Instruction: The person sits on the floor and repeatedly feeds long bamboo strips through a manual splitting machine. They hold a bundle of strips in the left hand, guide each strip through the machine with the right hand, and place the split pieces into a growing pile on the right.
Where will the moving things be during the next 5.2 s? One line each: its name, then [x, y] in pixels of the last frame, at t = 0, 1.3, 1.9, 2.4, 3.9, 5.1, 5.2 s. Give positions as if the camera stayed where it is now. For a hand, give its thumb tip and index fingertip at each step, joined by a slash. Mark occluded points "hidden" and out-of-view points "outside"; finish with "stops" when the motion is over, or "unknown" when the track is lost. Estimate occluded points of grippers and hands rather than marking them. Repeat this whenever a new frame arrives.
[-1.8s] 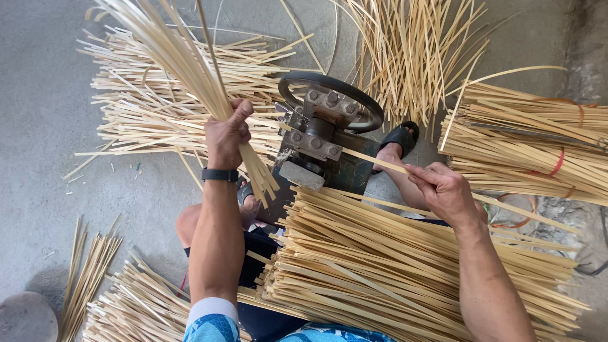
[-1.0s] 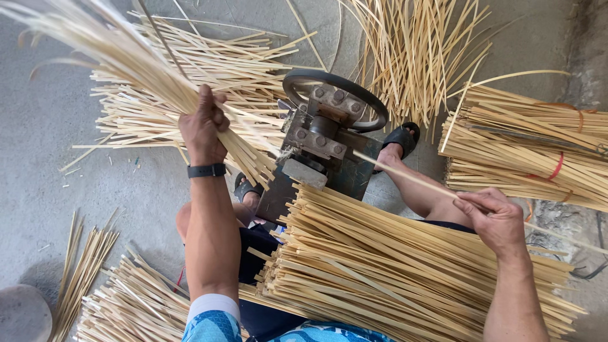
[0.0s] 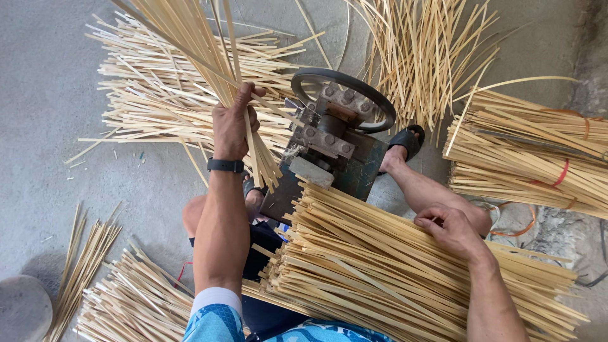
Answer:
fanned bunch of thin split bamboo strips: [219, 81] [211, 84] [228, 79] [175, 84] [190, 81] [152, 85] [150, 86]
long bamboo strip: hidden [474, 202] [250, 92] hidden hidden hidden hidden
left hand: [246, 85]/[258, 95] [243, 93]/[243, 98] [253, 87]/[262, 94] [195, 82]/[208, 87] [221, 83]/[223, 89] [177, 83]/[187, 86] [168, 82]/[183, 83]
right hand: [417, 222]/[415, 220] [442, 197]/[449, 188] [418, 211]/[420, 203] [441, 192]/[441, 185] [471, 212]/[471, 204] [472, 210]/[476, 207] [464, 215]/[470, 209]

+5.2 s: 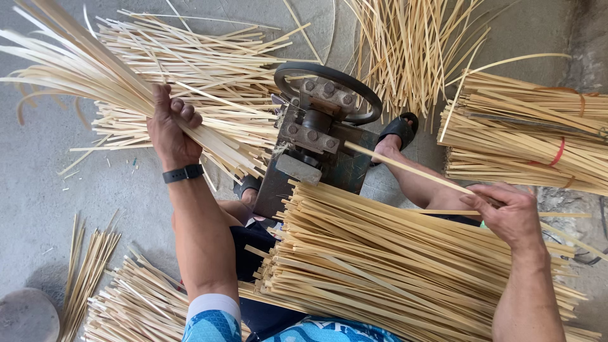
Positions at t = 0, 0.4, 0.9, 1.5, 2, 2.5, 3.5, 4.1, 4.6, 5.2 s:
fanned bunch of thin split bamboo strips: [135, 93] [164, 89] [177, 89] [178, 88] [186, 89] [188, 88] [209, 90] [204, 90] [200, 89] [198, 90]
long bamboo strip: [477, 196] [474, 187] [346, 144] hidden hidden hidden hidden hidden hidden hidden
long bamboo strip: hidden hidden [447, 211] [450, 201] [464, 212] [484, 223] [349, 151] hidden hidden hidden
long bamboo strip: hidden hidden hidden hidden hidden hidden hidden [467, 192] [338, 141] hidden
left hand: [152, 88]/[169, 87] [187, 87]/[198, 92] [203, 84]/[208, 99] [204, 84]/[207, 98] [215, 90]/[219, 93] [219, 91]/[221, 92] [242, 95]/[241, 96] [236, 97]/[234, 97] [230, 91]/[228, 91] [231, 93]/[228, 93]
right hand: [463, 202]/[469, 195] [422, 178]/[428, 169] [408, 218]/[406, 207] [441, 201]/[439, 195] [450, 213]/[453, 204] [441, 218]/[441, 207] [427, 219]/[427, 208] [436, 187]/[443, 179] [403, 213]/[403, 208] [442, 210]/[443, 203]

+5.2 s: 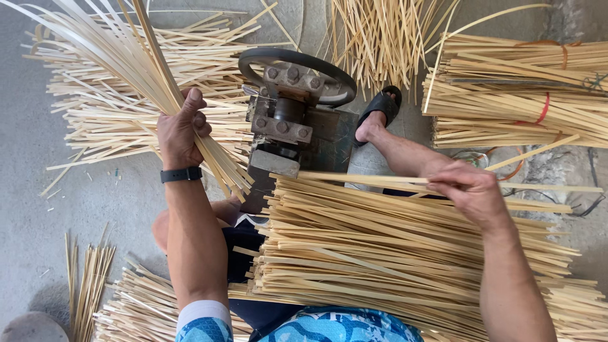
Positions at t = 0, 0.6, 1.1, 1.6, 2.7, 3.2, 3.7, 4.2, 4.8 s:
fanned bunch of thin split bamboo strips: [160, 90] [169, 90] [170, 89] [172, 89] [168, 92] [171, 89] [161, 87] [165, 91] [168, 89]
long bamboo strip: [503, 163] [503, 163] [503, 163] [503, 163] [503, 163] [503, 163] [481, 181] [490, 174] [463, 163]
long bamboo strip: [448, 181] [384, 146] hidden hidden hidden hidden hidden hidden hidden
long bamboo strip: hidden hidden [450, 183] [422, 153] hidden hidden hidden hidden hidden
long bamboo strip: hidden hidden hidden hidden [449, 184] [435, 156] [306, 126] hidden hidden
left hand: [195, 90]/[194, 90] [208, 94]/[202, 94] [206, 91]/[204, 90] [208, 93]/[205, 93] [203, 92]/[200, 92] [208, 94]/[205, 93] [199, 91]/[196, 89] [200, 94]/[196, 93] [208, 97]/[201, 95]
right hand: [430, 186]/[431, 179] [407, 157]/[408, 143] [430, 185]/[428, 178] [410, 155]/[410, 144] [434, 180]/[432, 174] [388, 149]/[391, 141] [451, 190]/[447, 172] [499, 183]/[499, 172] [471, 167]/[474, 163]

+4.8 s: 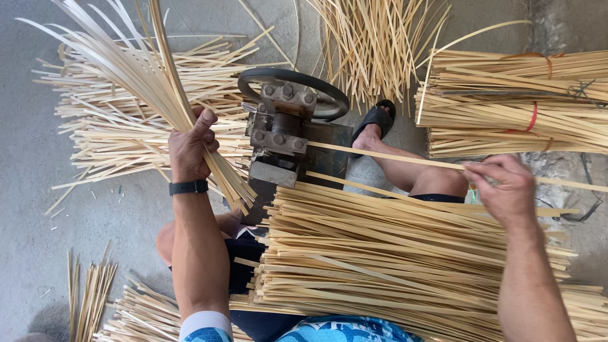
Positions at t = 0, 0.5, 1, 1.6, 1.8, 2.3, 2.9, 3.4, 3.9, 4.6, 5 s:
long bamboo strip: [456, 167] [318, 142] hidden hidden hidden hidden hidden hidden hidden hidden hidden
long bamboo strip: hidden hidden [453, 172] [321, 139] hidden hidden hidden hidden hidden hidden hidden
long bamboo strip: hidden hidden hidden hidden [432, 202] [458, 177] [324, 147] hidden hidden hidden hidden
long bamboo strip: hidden hidden hidden hidden hidden hidden hidden [453, 179] [398, 148] hidden hidden
long bamboo strip: hidden hidden hidden hidden hidden hidden hidden [443, 168] [386, 156] [384, 156] [453, 159]
left hand: [209, 111]/[203, 109] [215, 112]/[208, 108] [208, 109]/[206, 105] [211, 106]/[205, 103] [212, 106]/[206, 103] [211, 108]/[206, 103] [210, 107]/[205, 102] [198, 103]/[200, 102] stops
right hand: [465, 172]/[468, 168] [408, 195]/[414, 180] [418, 171]/[418, 162] [403, 196]/[409, 166] [400, 203]/[398, 195] [449, 176]/[452, 170] [408, 196]/[413, 181] [448, 180]/[446, 173] [409, 157]/[410, 143] [367, 178]/[365, 170] [432, 171]/[431, 163]

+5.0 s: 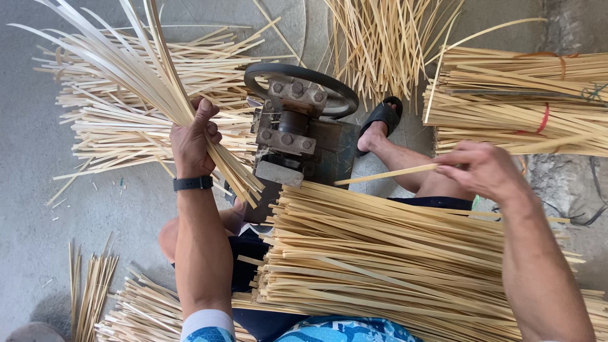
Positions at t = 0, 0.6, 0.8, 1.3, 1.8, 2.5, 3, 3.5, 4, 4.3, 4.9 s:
fanned bunch of thin split bamboo strips: [174, 103] [179, 100] [182, 101] [186, 99] [167, 99] [158, 100] [160, 97] [159, 99] [170, 95] stops
long bamboo strip: [461, 161] [467, 168] [458, 168] [215, 107] [130, 84] hidden hidden hidden hidden hidden hidden
long bamboo strip: hidden hidden hidden hidden hidden [458, 174] [321, 135] hidden hidden hidden hidden
long bamboo strip: hidden hidden hidden hidden hidden hidden hidden [445, 198] [456, 169] [330, 142] hidden
left hand: [205, 101]/[204, 99] [215, 106]/[205, 101] [220, 106]/[210, 100] [215, 100]/[214, 97] [195, 96]/[193, 94] [187, 97]/[187, 97] [189, 93]/[190, 95] [185, 93]/[188, 101] [203, 97]/[201, 96] stops
right hand: [438, 173]/[438, 164] [429, 166]/[430, 157] [402, 162]/[404, 157] [406, 191]/[409, 166] [412, 205]/[410, 197] [396, 158]/[398, 152] [401, 209]/[398, 201] [426, 198]/[424, 192] [393, 158]/[388, 149] [403, 176]/[409, 163] [439, 175]/[441, 168]

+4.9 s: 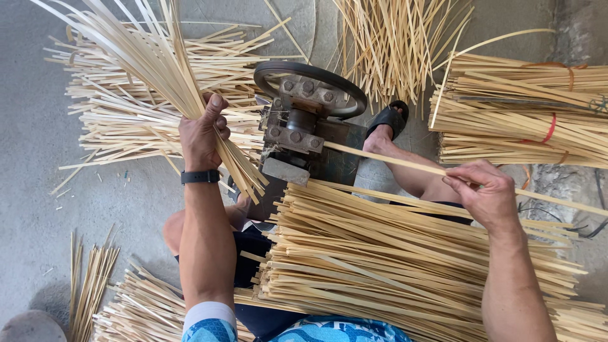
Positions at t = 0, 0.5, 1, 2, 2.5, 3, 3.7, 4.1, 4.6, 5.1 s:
fanned bunch of thin split bamboo strips: [184, 93] [186, 94] [169, 95] [121, 111] [146, 94] [156, 92] [190, 86] [144, 95] [149, 93] [172, 91]
long bamboo strip: [465, 178] [282, 124] [123, 73] hidden hidden hidden hidden hidden hidden hidden
long bamboo strip: hidden hidden [443, 200] [385, 152] hidden hidden hidden hidden hidden hidden
long bamboo strip: hidden hidden hidden hidden [439, 196] [464, 168] [172, 82] hidden hidden hidden
long bamboo strip: hidden hidden hidden hidden hidden hidden hidden [442, 212] [453, 202] [469, 175]
left hand: [216, 96]/[214, 97] [217, 95]/[219, 97] [199, 91]/[207, 94] [158, 101]/[161, 110] [175, 88]/[180, 93] [191, 90]/[192, 93] [218, 90]/[226, 95] [167, 86]/[177, 93] [172, 84]/[178, 94] [205, 91]/[203, 89]
right hand: [445, 179]/[448, 172] [414, 168]/[418, 157] [426, 200]/[425, 193] [422, 169]/[424, 157] [444, 202]/[444, 193] [430, 165]/[431, 154] [416, 211]/[416, 206] [412, 216]/[414, 199] [434, 198]/[433, 192] [417, 165]/[419, 154]

